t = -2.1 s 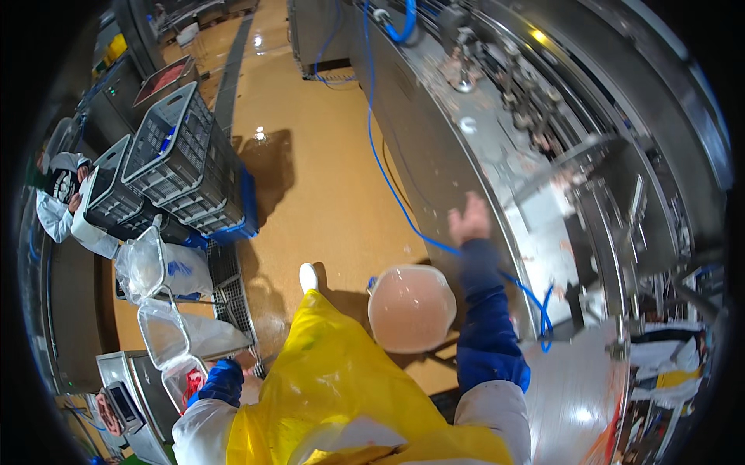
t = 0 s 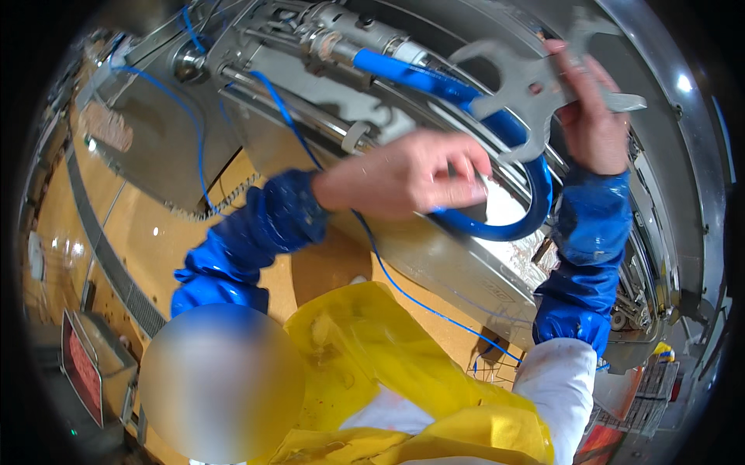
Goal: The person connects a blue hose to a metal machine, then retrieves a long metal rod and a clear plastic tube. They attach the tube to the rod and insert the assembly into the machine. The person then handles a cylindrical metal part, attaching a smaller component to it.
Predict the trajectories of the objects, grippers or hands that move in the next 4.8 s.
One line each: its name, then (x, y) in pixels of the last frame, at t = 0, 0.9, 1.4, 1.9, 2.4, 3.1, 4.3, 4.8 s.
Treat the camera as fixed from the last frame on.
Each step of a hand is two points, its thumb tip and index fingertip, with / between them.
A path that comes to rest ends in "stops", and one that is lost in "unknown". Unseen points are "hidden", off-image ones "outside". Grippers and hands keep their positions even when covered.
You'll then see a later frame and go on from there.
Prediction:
flat multi-jaw metal wrench: (541, 88) (517, 50) (458, 56) (471, 62) (486, 68) (454, 65) (572, 313) (560, 287)
left hand: (479, 193)/(482, 186) (440, 82)/(441, 70) (424, 48)/(413, 50) (431, 55)/(422, 50) (440, 89)/(430, 82) (422, 43)/(401, 41) (406, 30)/(395, 27) (382, 23)/(368, 20)
right hand: (552, 85)/(536, 65) (543, 51)/(541, 46) (476, 48)/(481, 53) (479, 48)/(481, 56) (501, 55)/(500, 62) (472, 63)/(472, 65) (560, 311)/(575, 315) (553, 301)/(559, 293)

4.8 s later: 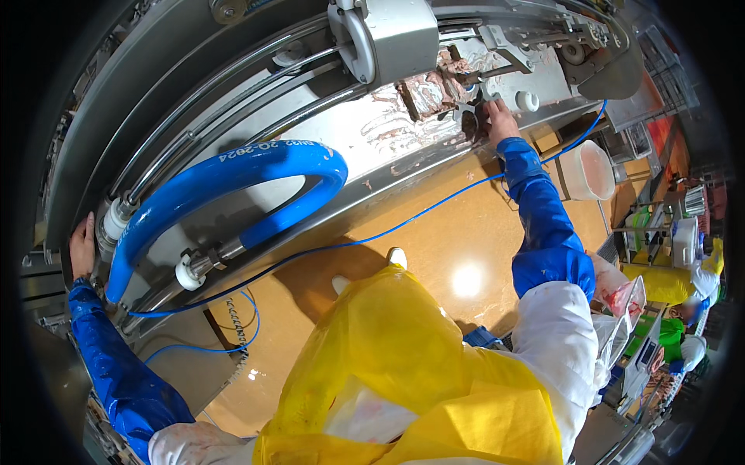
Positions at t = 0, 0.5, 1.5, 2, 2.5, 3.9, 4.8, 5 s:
long thin metal tube with a cylindrical end fitting: (215, 114) (215, 114) (200, 125) (200, 121) (207, 109) (217, 102) (318, 39) (345, 34)
left hand: (90, 215)/(90, 217) (90, 209)/(96, 212) (92, 196)/(100, 202) (88, 211)/(97, 220) (88, 206)/(96, 214) (90, 211)/(95, 214) (91, 208)/(95, 211) (91, 206)/(93, 206)
right hand: (490, 121)/(487, 109) (171, 170)/(154, 140) (146, 200)/(153, 184) (152, 205)/(133, 181) (155, 196)/(159, 172) (158, 190)/(152, 164) (242, 106)/(244, 79) (278, 72)/(287, 59)

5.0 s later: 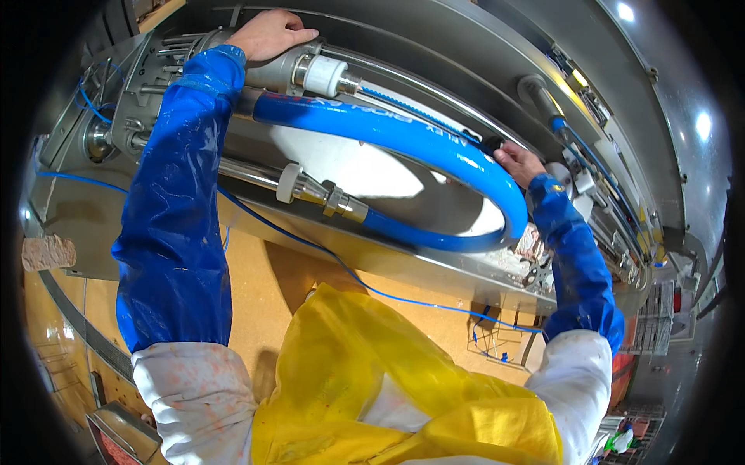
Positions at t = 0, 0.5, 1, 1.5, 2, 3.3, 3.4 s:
long thin metal tube with a cylindrical end fitting: (501, 151) (426, 68) (173, 107) (327, 288) (393, 309) (448, 327) (449, 325)
left hand: (310, 31)/(293, 30) (359, 45)/(372, 8) (152, 127)/(164, 94) (317, 292)/(298, 297) (292, 324)/(276, 320) (423, 335)/(417, 336) (424, 337)/(418, 341)
right hand: (490, 151)/(493, 146) (401, 89)/(419, 80) (245, 130)/(260, 112) (339, 300)/(348, 283) (543, 278)/(549, 278) (594, 309)/(593, 312) (598, 304)/(597, 308)

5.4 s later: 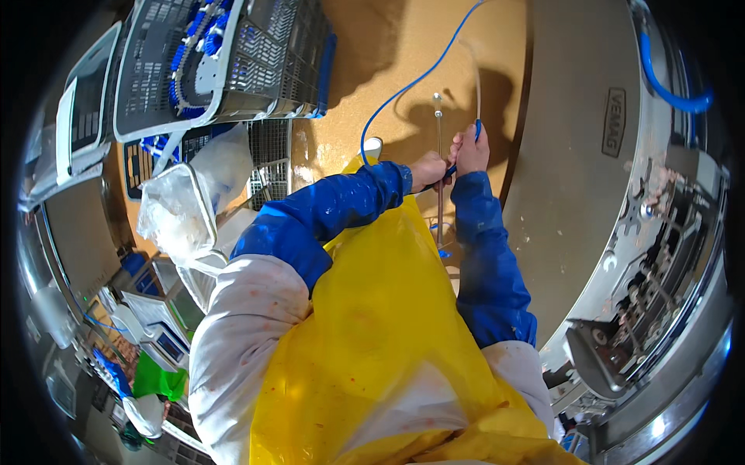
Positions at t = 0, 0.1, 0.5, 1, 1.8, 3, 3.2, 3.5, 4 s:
long thin metal tube with a cylindrical end fitting: (440, 180) (441, 167) (406, 117) (405, 127) (440, 144) (455, 136) (456, 136) stops
spray nozzle on a thin blue hose: (476, 135) (468, 120) (527, 141) (459, 137) (473, 144) (489, 142) (490, 144) (489, 147) (487, 153)
left hand: (450, 163)/(449, 175) (452, 156)/(451, 167) (423, 121)/(416, 137) (421, 125)/(422, 129) (458, 137)/(466, 141) (478, 143)/(481, 142) (482, 148)/(490, 147) (480, 157)/(487, 155) (479, 149)/(485, 154)
right hand: (461, 127)/(463, 120) (462, 123)/(466, 111) (528, 147)/(520, 132) (453, 149)/(439, 136) (466, 148)/(465, 149) (480, 149)/(481, 148) (479, 156)/(481, 150) (480, 160)/(481, 154) (485, 161)/(486, 159)

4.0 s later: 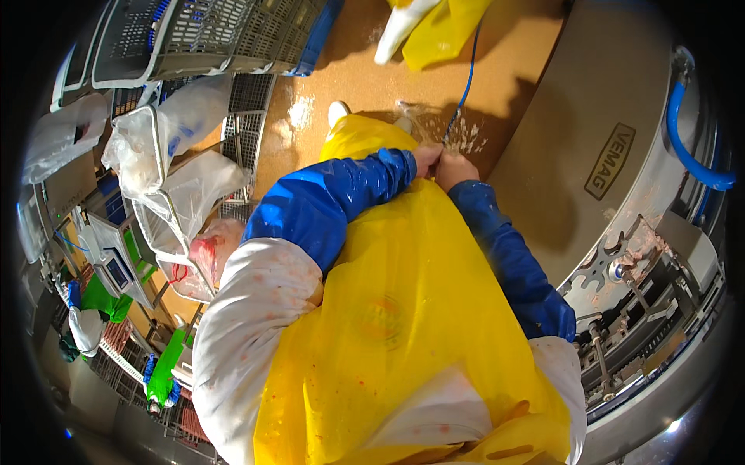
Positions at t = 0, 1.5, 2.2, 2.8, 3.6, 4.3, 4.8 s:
long thin metal tube with a cylindrical end fitting: (421, 137) (290, 184) (283, 172) (268, 159) (254, 166) (278, 157) (292, 145)
spray nozzle on a thin blue hose: (443, 157) (443, 77) (395, 44) (379, 66) (337, 96) (319, 127) (296, 156)
left hand: (444, 151)/(449, 158) (294, 190)/(300, 197) (286, 167)/(286, 170) (272, 157)/(274, 158) (263, 167)/(262, 167) (289, 152)/(289, 153) (307, 135)/(313, 137)
right hand: (439, 165)/(442, 164) (441, 76)/(432, 76) (391, 44)/(382, 45) (377, 61)/(371, 63) (333, 96)/(331, 91) (315, 131)/(310, 121) (293, 168)/(303, 159)

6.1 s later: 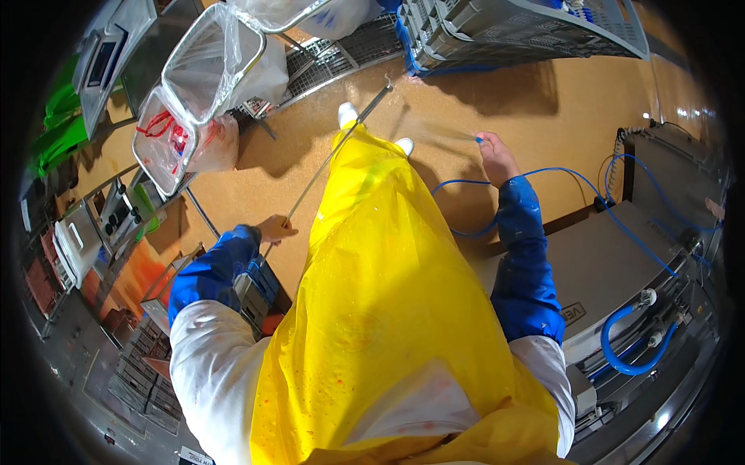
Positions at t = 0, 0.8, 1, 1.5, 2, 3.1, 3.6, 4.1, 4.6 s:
long thin metal tube with a cylindrical end fitting: (324, 166) (339, 127) (348, 132) (389, 108) (390, 115) (403, 120) (377, 138) (383, 140) (388, 144)
spray nozzle on a thin blue hose: (482, 144) (491, 177) (474, 172) (428, 153) (445, 145) (427, 143) (482, 187) (468, 188) (453, 173)
left hand: (307, 215)/(297, 220) (355, 132)/(342, 141) (373, 133)/(358, 136) (406, 118)/(412, 105) (409, 130)/(421, 120) (424, 145)/(436, 136) (386, 143)/(391, 134) (394, 147)/(397, 138) (397, 152)/(401, 143)
right hand: (476, 139)/(473, 134) (486, 174)/(485, 168) (473, 168)/(473, 161) (437, 155)/(431, 146) (448, 152)/(444, 142) (434, 149)/(439, 141) (482, 188)/(480, 180) (468, 188)/(466, 183) (451, 172)/(449, 166)

